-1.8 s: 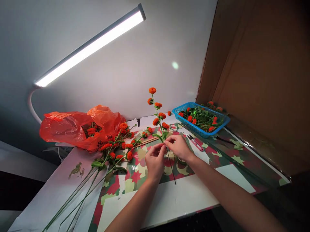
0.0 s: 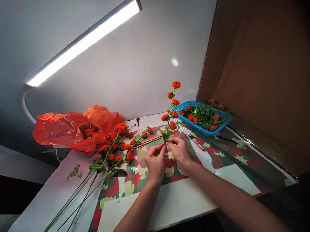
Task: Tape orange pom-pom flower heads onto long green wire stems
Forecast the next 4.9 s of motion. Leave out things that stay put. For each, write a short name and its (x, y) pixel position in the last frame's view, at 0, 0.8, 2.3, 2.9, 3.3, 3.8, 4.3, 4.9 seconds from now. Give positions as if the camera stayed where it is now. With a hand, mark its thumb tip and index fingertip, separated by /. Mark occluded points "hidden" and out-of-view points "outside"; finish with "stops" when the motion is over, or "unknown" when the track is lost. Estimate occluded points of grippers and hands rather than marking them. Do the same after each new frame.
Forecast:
wire stem with orange pom-pom flowers: (169, 122) (165, 121) (164, 121) (169, 122) (168, 120) (168, 120) (168, 117) (161, 121)
left hand: (167, 146)/(164, 145) (164, 145)/(162, 145) (164, 146)/(165, 150) (165, 146)/(166, 151) (165, 148)/(166, 152) (161, 147)/(163, 153) unknown
right hand: (166, 141)/(165, 142) (163, 141)/(163, 143) (162, 144)/(164, 146) (162, 143)/(163, 145) (163, 144)/(165, 146) (164, 147)/(161, 146) (165, 140)/(166, 143) (166, 143)/(167, 148)

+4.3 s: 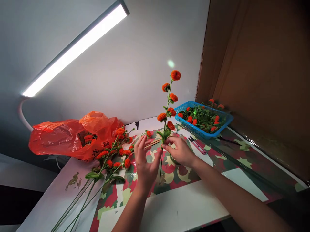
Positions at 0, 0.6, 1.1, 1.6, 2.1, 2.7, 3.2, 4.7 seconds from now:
wire stem with orange pom-pom flowers: (166, 121) (158, 126) (160, 126) (160, 125) (165, 124) (158, 124) (165, 124) (164, 125)

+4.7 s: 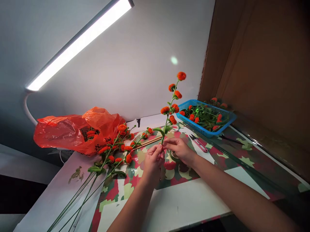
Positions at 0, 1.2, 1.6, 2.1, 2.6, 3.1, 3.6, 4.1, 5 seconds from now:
wire stem with orange pom-pom flowers: (167, 122) (171, 119) (169, 118) (163, 118) (169, 121) (170, 121) (164, 122) (165, 116) (156, 120)
green leaf sprig: (163, 131) (169, 126) (169, 127) (164, 128) (167, 128) (169, 127) (164, 127) (166, 126) (158, 129)
left hand: (162, 144)/(163, 152) (168, 149)/(170, 152) (168, 150)/(170, 153) (169, 150)/(169, 153) (167, 150)/(168, 151) (170, 153)/(169, 152) (171, 155)/(171, 155) (170, 154)/(171, 154) (163, 135)/(166, 135)
right hand: (163, 144)/(161, 146) (166, 139)/(168, 141) (166, 141)/(170, 144) (164, 143)/(166, 145) (165, 143)/(169, 147) (166, 141)/(169, 144) (165, 142)/(164, 144) (165, 142)/(167, 146) (164, 146)/(162, 148)

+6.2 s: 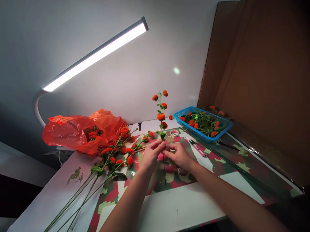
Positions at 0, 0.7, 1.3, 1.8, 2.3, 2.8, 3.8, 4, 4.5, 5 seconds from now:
wire stem with orange pom-pom flowers: (161, 129) (155, 129) (157, 128) (153, 129) (147, 128) (154, 130) (160, 131) (157, 126) (155, 127) (151, 129)
green leaf sprig: (162, 135) (158, 135) (158, 134) (154, 135) (151, 133) (155, 134) (160, 133) (157, 131) (156, 132) (153, 131)
roll of green floral tape: (173, 161) (173, 162) (173, 163) (172, 165) (174, 170) (170, 165) (173, 168) (171, 168) (171, 167) (170, 166)
left hand: (165, 144)/(164, 146) (164, 144)/(161, 143) (162, 142)/(162, 139) (162, 143)/(160, 142) (158, 142)/(155, 140) (162, 144)/(161, 141) (165, 145)/(163, 140) (163, 145)/(160, 140) (164, 144)/(162, 137) (161, 143)/(159, 138)

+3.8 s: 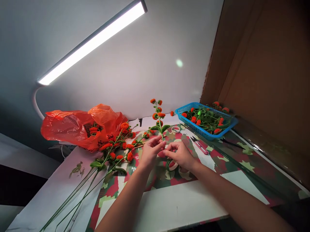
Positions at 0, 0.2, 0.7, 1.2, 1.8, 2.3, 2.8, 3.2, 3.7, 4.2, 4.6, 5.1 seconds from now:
wire stem with orange pom-pom flowers: (160, 127) (158, 122) (155, 123) (151, 125) (152, 123) (154, 121) (153, 121) (153, 121) (150, 120) (150, 123) (142, 120) (146, 122)
green leaf sprig: (161, 130) (158, 127) (157, 128) (153, 127) (153, 125) (156, 125) (153, 126) (154, 125) (153, 126) (151, 129) (145, 124) (148, 126)
roll of green floral tape: (173, 165) (171, 166) (171, 165) (170, 163) (171, 164) (172, 161) (170, 162) (170, 162) (170, 163) (169, 164) (165, 167) (172, 173)
left hand: (165, 142)/(163, 137) (163, 142)/(161, 137) (164, 141)/(162, 134) (161, 139)/(159, 134) (160, 139)/(156, 134) (161, 140)/(160, 135) (160, 140)/(158, 134) (160, 140)/(158, 134) (159, 139)/(157, 136) (158, 137)/(158, 136) (152, 135)/(152, 134) (151, 135)/(153, 133)
right hand: (163, 151)/(165, 156) (162, 153)/(163, 156) (161, 152)/(164, 156) (163, 150)/(162, 153) (162, 153)/(164, 156) (162, 154)/(166, 158) (161, 153)/(162, 157) (161, 155)/(163, 158) (160, 155)/(163, 159) (160, 158)/(165, 161) (163, 159)/(162, 164) (160, 159)/(163, 164)

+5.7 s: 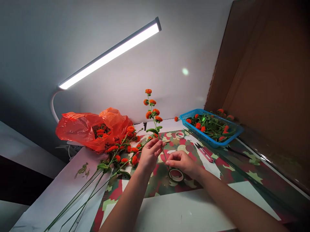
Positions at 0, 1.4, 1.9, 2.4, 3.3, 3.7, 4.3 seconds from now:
wire stem with orange pom-pom flowers: (155, 126) (156, 127) (160, 127) (162, 127) (155, 128) (156, 126) (155, 125)
green leaf sprig: (155, 131) (157, 133) (161, 135) (163, 133) (157, 133) (158, 133) (156, 136)
roll of green floral tape: (176, 175) (176, 180) stops
left hand: (162, 141)/(158, 140) (162, 141)/(163, 142) (165, 143)/(164, 144) (162, 141)/(166, 143) (161, 143)/(159, 140) (163, 144)/(161, 139) (162, 143)/(160, 141)

